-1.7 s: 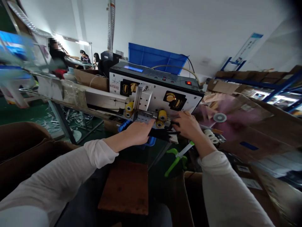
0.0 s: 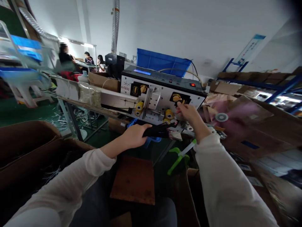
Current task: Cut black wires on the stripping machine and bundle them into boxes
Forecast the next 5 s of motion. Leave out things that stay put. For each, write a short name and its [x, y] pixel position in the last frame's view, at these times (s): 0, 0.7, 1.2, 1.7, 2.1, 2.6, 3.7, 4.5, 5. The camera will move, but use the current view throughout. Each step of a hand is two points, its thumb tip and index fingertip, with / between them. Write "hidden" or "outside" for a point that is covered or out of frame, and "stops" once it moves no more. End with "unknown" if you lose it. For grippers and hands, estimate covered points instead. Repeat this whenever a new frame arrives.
large bundle of black wires: [152, 131] [106, 148] [59, 166] [78, 175] [75, 178] [90, 176] [120, 190] [119, 188] [118, 187]
small bunch of black wires: hidden hidden [114, 108] [114, 108] [114, 108] [109, 187] hidden hidden hidden
right hand: [177, 104]/[176, 110] [176, 92]/[178, 89] [163, 81]/[162, 74] [123, 117]/[123, 117] [125, 107]/[124, 107] [111, 179]/[106, 184] [130, 172]/[133, 155] [127, 173]/[127, 161] [126, 174]/[125, 162]

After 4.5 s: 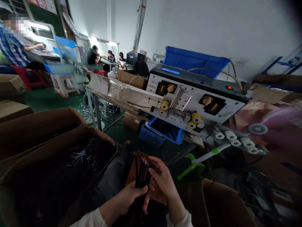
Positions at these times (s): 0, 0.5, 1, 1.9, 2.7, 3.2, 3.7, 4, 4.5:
large bundle of black wires: [141, 180] [140, 179] [139, 184] [140, 184] [140, 184] [141, 183] [141, 186] [132, 179] [121, 172]
left hand: [149, 186]/[153, 189] [147, 188]/[152, 190] [146, 193]/[154, 192] [142, 186]/[145, 211] [142, 187]/[148, 207] [142, 187]/[153, 203] [147, 198]/[152, 203] [138, 185]/[141, 193] [128, 179]/[133, 183]
right hand: [150, 168]/[149, 157] [148, 168]/[147, 157] [146, 175]/[149, 155] [145, 176]/[148, 157] [147, 175]/[149, 158] [148, 177]/[150, 156] [146, 174]/[149, 156] [148, 157]/[146, 147] [145, 122]/[146, 119]

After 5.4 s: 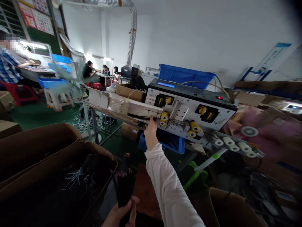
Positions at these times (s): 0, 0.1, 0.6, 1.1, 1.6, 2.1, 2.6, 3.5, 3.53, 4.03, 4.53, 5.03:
large bundle of black wires: [124, 191] [123, 191] [123, 179] [137, 190] [140, 191] [141, 190] [141, 193] [151, 191] [151, 191] [150, 195] [146, 191] [141, 191]
small bunch of black wires: [142, 118] [142, 118] [147, 181] hidden hidden hidden hidden hidden hidden hidden hidden hidden
left hand: [132, 200]/[137, 203] [131, 199]/[137, 201] [132, 180]/[135, 180] [144, 189]/[150, 189] [147, 196]/[152, 193] [149, 202]/[152, 201] [149, 203]/[151, 203] [164, 206]/[162, 201] [165, 206]/[162, 202] [161, 206]/[158, 211] [159, 202]/[152, 202] [154, 198]/[148, 199]
right hand: [152, 116]/[150, 118] [152, 118]/[149, 118] [146, 168]/[142, 171] [146, 172]/[142, 165] [147, 175]/[147, 154] [164, 169]/[158, 160] [149, 192]/[151, 193] [163, 198]/[164, 200] [163, 199]/[164, 200] [162, 197]/[162, 202] [203, 148]/[204, 146] [200, 144]/[203, 143]

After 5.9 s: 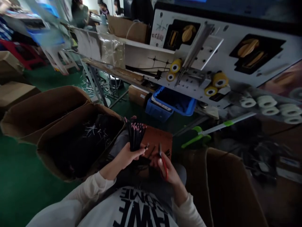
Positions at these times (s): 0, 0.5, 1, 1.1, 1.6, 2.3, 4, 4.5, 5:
large bundle of black wires: [135, 140] [141, 144] [143, 146] [143, 146] [143, 147] [135, 140] hidden hidden hidden
red-handled cutters: [163, 162] [163, 167] [163, 167] [163, 167] [162, 168] [195, 147] hidden hidden [212, 106]
left hand: [146, 149]/[145, 149] [149, 156]/[150, 155] [150, 158]/[150, 158] [150, 158]/[150, 158] [149, 158]/[150, 158] [146, 147]/[147, 145] unknown
right hand: [159, 158]/[154, 154] [156, 166]/[149, 162] [156, 167]/[151, 166] [156, 166]/[149, 165] [156, 166]/[153, 169] [193, 142]/[194, 139] [200, 143]/[200, 139] [176, 158]/[174, 159] [184, 165]/[182, 162]

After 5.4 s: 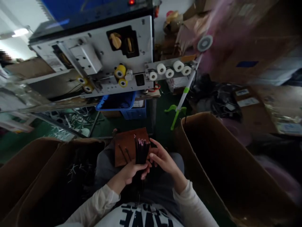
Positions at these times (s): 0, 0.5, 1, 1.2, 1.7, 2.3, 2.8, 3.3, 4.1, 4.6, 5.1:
large bundle of black wires: [142, 156] [122, 173] [96, 178] [94, 173] [87, 170] [80, 171] [61, 170] [99, 161] [93, 164] [82, 165] [84, 162]
small bunch of black wires: [63, 98] [63, 98] [63, 98] [63, 98] [63, 98] [57, 104] [71, 169] [85, 163] hidden hidden hidden
single black wire: hidden hidden hidden hidden hidden hidden hidden [50, 99] [50, 99] [58, 105] [77, 172]
left hand: [148, 164]/[150, 166] [128, 182]/[133, 184] [102, 181]/[109, 182] [100, 175]/[106, 177] [90, 173]/[101, 173] [85, 173]/[95, 173] [70, 169]/[77, 170] [103, 160]/[109, 156] [96, 165]/[103, 162] [85, 167]/[94, 163] [88, 163]/[96, 161]
right hand: [151, 154]/[151, 139] [125, 168]/[128, 148] [100, 146]/[99, 137] [84, 121]/[87, 117] [73, 94]/[83, 92] [69, 98]/[74, 97] [99, 146]/[96, 151] [86, 151]/[92, 154] [83, 128]/[87, 121] [69, 103]/[71, 102] [83, 160]/[87, 158]

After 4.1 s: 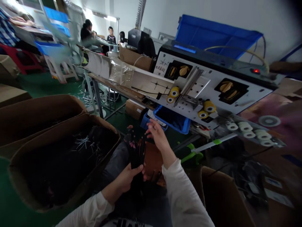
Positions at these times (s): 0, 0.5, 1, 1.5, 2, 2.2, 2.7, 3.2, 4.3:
large bundle of black wires: [137, 161] [130, 156] [132, 155] [138, 158] [145, 136] [164, 119] [183, 106] [190, 117] [193, 111]
single black wire: [149, 92] [150, 99] [142, 166] hidden hidden hidden hidden hidden hidden
left hand: [144, 166]/[145, 166] [136, 162]/[139, 161] [140, 160]/[142, 161] [144, 168]/[146, 167] [156, 141]/[155, 141] [177, 118]/[176, 119] [209, 83]/[215, 85] [221, 88]/[224, 90] [214, 103]/[217, 110]
right hand: [150, 126]/[150, 120] [158, 102]/[155, 100] [141, 155]/[142, 155] [144, 147]/[146, 131] [161, 145]/[160, 133] [160, 149]/[162, 128] [147, 137]/[152, 131] [146, 152]/[147, 148] [158, 153]/[159, 153]

